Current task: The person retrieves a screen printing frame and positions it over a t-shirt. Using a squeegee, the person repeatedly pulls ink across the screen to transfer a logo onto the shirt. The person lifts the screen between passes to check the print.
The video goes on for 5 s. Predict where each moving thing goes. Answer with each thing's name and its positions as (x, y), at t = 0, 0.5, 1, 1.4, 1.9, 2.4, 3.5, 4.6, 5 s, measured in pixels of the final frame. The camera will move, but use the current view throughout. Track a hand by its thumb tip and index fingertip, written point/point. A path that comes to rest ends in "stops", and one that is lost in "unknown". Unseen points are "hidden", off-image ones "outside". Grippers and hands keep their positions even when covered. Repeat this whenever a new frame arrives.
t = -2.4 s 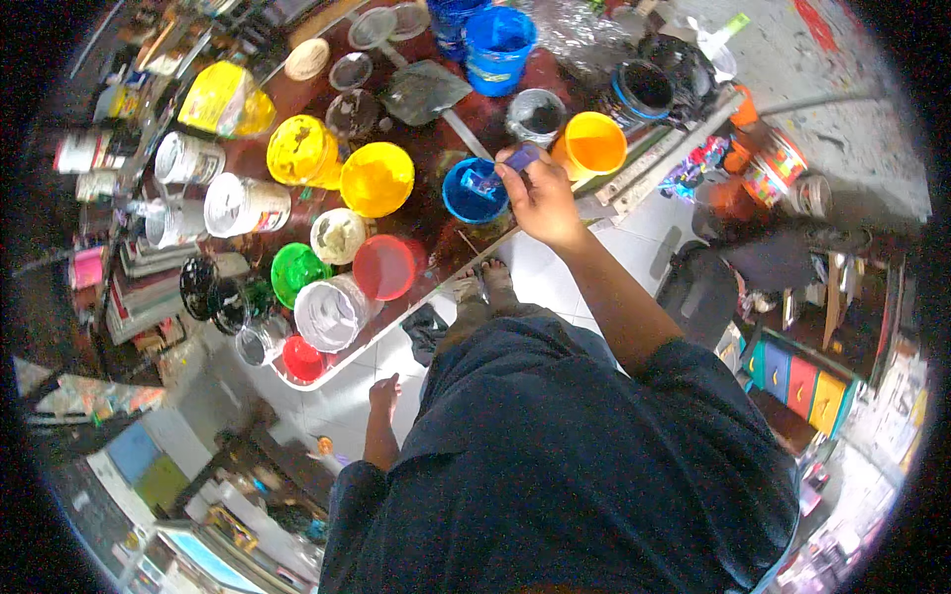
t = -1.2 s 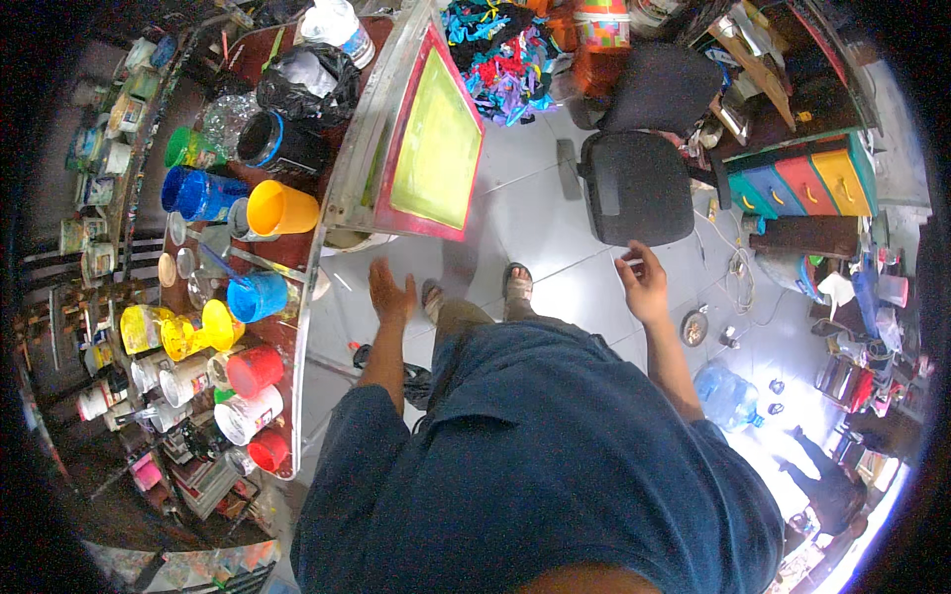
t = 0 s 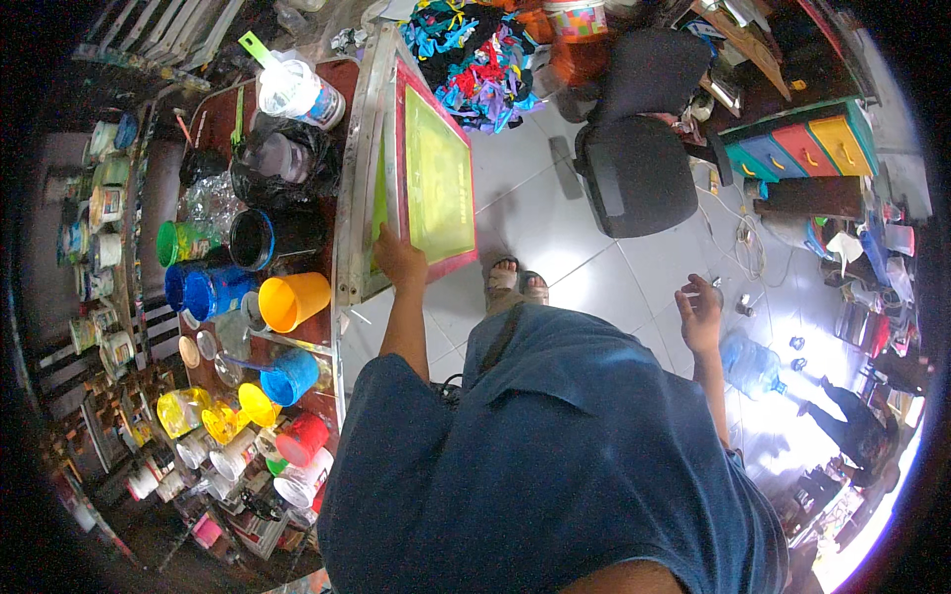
red-edged screen frame with yellow-green mesh: (435, 175) (440, 176) (452, 170) (473, 163) (492, 159) (645, 132) (743, 37) (688, 87) (700, 93)
left hand: (404, 240)/(381, 224) (414, 242)/(393, 223) (452, 238)/(422, 214) (479, 196)/(463, 191) (478, 204)/(465, 204) (548, 172)/(522, 151) (573, 35)/(561, 24) (583, 121)/(493, 69) (583, 108)/(507, 68)
right hand: (680, 295)/(691, 276) (678, 298)/(688, 281) (678, 299)/(688, 283) (683, 290)/(693, 275) (735, 230)/(740, 217) (670, 129)/(673, 100) (879, 137)/(851, 117) (843, 121)/(813, 116) (841, 129)/(810, 126)

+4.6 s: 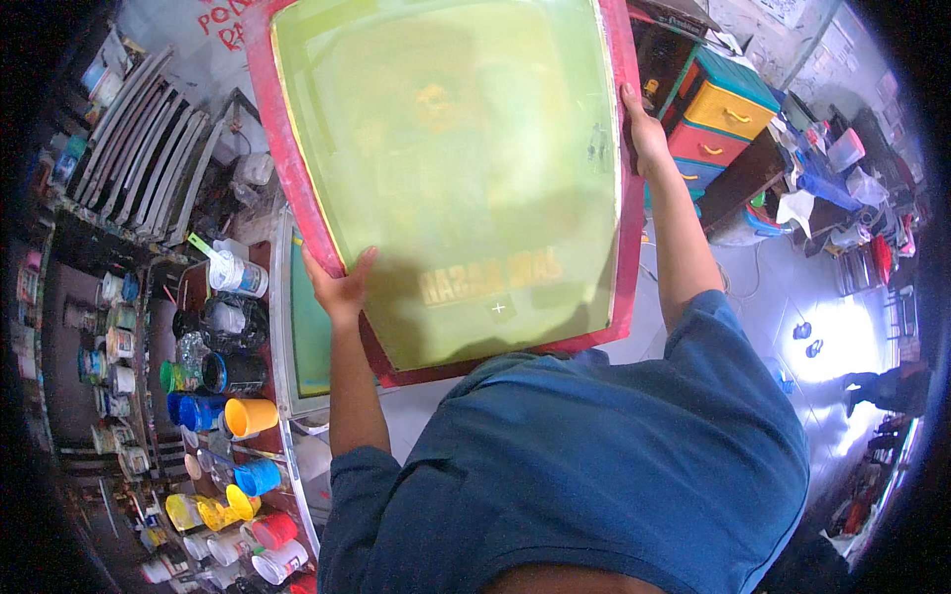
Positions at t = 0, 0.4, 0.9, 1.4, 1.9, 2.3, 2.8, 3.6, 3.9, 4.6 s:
red-edged screen frame with yellow-green mesh: (458, 178) (472, 176) (470, 189) (465, 192) (457, 177) (448, 161) (436, 126) (432, 67) (367, 109) (381, 122)
left hand: (370, 253)/(311, 239) (362, 245)/(313, 238) (355, 248)/(318, 241) (392, 256)/(312, 247) (390, 257)/(314, 247) (371, 252)/(327, 241) (361, 237)/(301, 248) (494, 231)/(433, 198) (382, 248)/(366, 242) (304, 325)/(286, 310)
right hand: (625, 88)/(617, 111) (635, 98)/(623, 122) (625, 92)/(620, 111) (614, 88)/(608, 109) (607, 91)/(603, 118) (588, 115)/(580, 109) (604, 106)/(599, 86) (431, 121)/(464, 84) (310, 211)/(349, 133) (546, 135)/(542, 139)

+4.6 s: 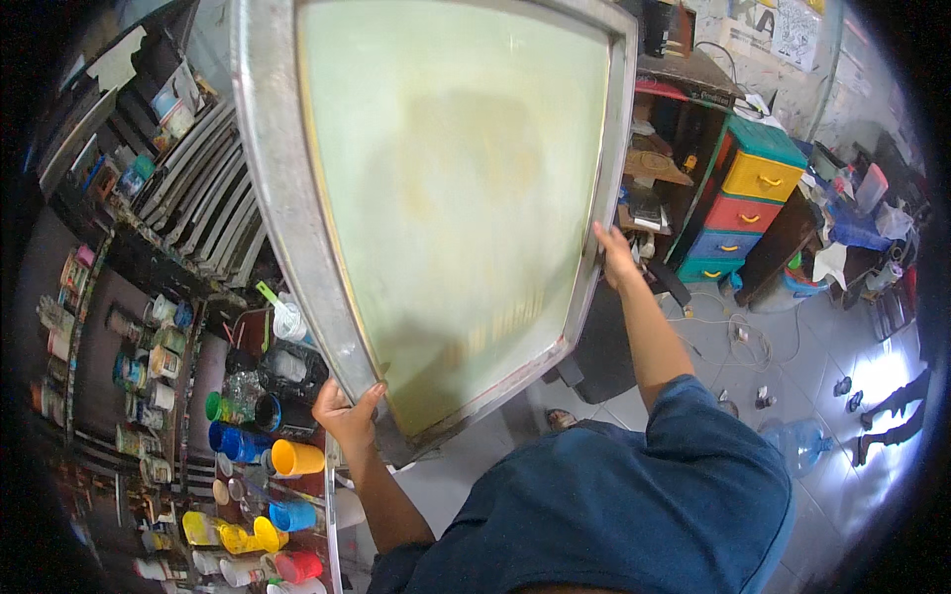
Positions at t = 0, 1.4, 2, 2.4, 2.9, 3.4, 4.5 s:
red-edged screen frame with yellow-green mesh: (453, 208) (503, 333) (471, 368) (450, 395) (425, 393) (420, 376) (418, 388)
left hand: (377, 383)/(360, 368) (479, 348)/(450, 345) (457, 432)/(440, 442) (450, 472)/(439, 481) (441, 507)/(430, 507) (361, 411)/(343, 415) (414, 410)/(371, 411)
right hand: (596, 222)/(592, 224) (629, 289)/(622, 289) (523, 240)/(485, 221) (473, 316)/(447, 310) (433, 356)/(415, 360) (423, 357)/(416, 360) (427, 380)/(414, 374)

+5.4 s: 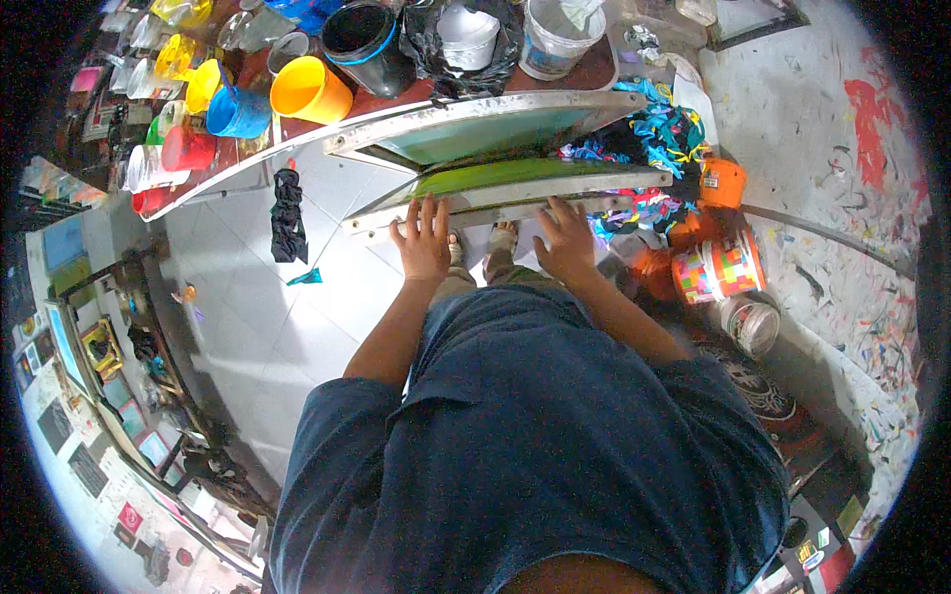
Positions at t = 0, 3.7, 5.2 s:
red-edged screen frame with yellow-green mesh: (498, 212) (506, 146) hidden
metal screen frame with light blue mesh: (490, 134) (740, 476) (806, 301)
left hand: (447, 235)/(440, 199) (419, 144)/(430, 109) (835, 173)/(843, 158)
right hand: (537, 233)/(541, 210) outside unknown

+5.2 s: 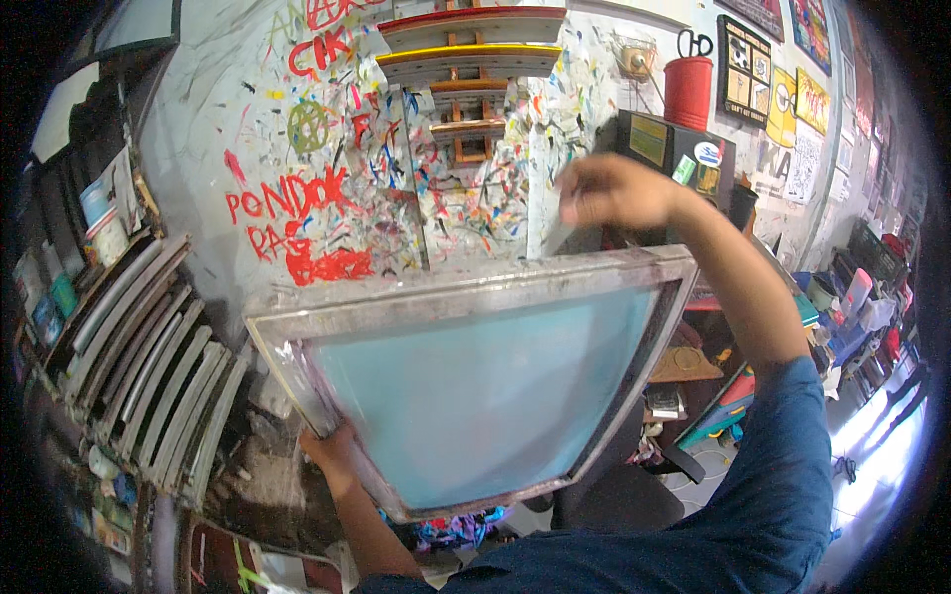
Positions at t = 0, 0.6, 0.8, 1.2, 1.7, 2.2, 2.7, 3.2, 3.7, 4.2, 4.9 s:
metal screen frame with light blue mesh: (478, 394) (448, 402) (451, 413) (473, 405) (536, 373) (758, 473) (830, 548) (864, 505) hidden hidden hidden
metal-handled squeegee with orange blade: (470, 92) (489, 88) (485, 86) (480, 64) (883, 155) hidden hidden hidden hidden hidden hidden
left hand: (345, 417)/(331, 403) (329, 443)/(309, 432) (320, 448)/(305, 442) (322, 442)/(310, 436) (374, 389)/(368, 378) (626, 420)/(627, 409) (818, 511)/(814, 499) (878, 468)/(877, 452) unknown
right hand: (571, 213)/(570, 184) (513, 99)/(516, 87) (509, 90)/(513, 81) (520, 52)/(524, 41) unknown

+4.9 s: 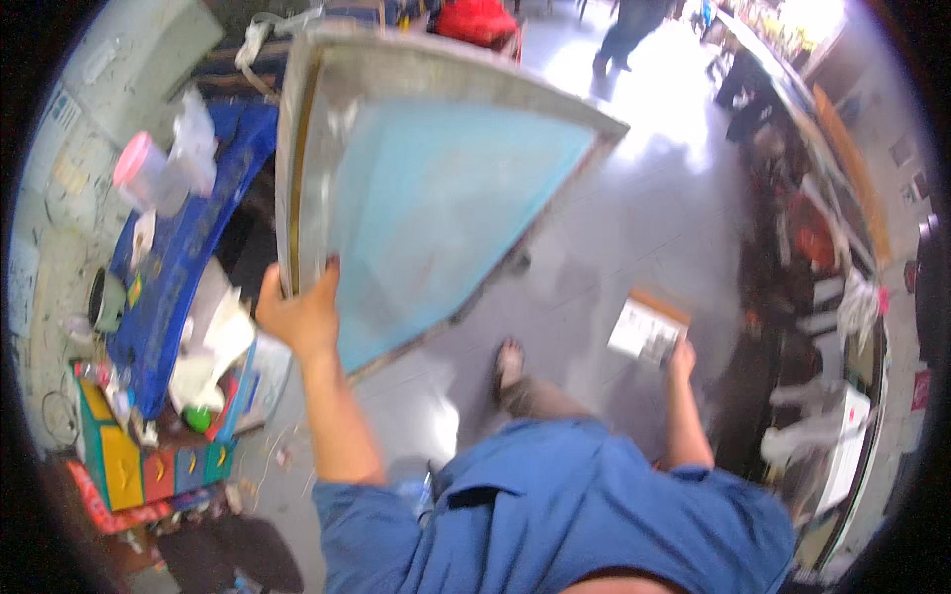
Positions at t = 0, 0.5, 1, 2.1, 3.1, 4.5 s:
metal screen frame with light blue mesh: (431, 200) (508, 105) (560, 78) (706, 29) (746, 90) (753, 153)
metal-handled squeegee with orange blade: (648, 328) (653, 282) (666, 271) (750, 148) (808, 162) (798, 206)
left hand: (331, 246)/(310, 254) (424, 115)/(406, 110) (492, 62)/(481, 57) outside (742, 44)/(744, 51) (766, 127)/(765, 127)
right hand: (680, 330)/(674, 329) (681, 294)/(670, 296) (690, 286)/(680, 283) (755, 149)/(765, 143) (807, 157)/(808, 170) (802, 202)/(796, 212)

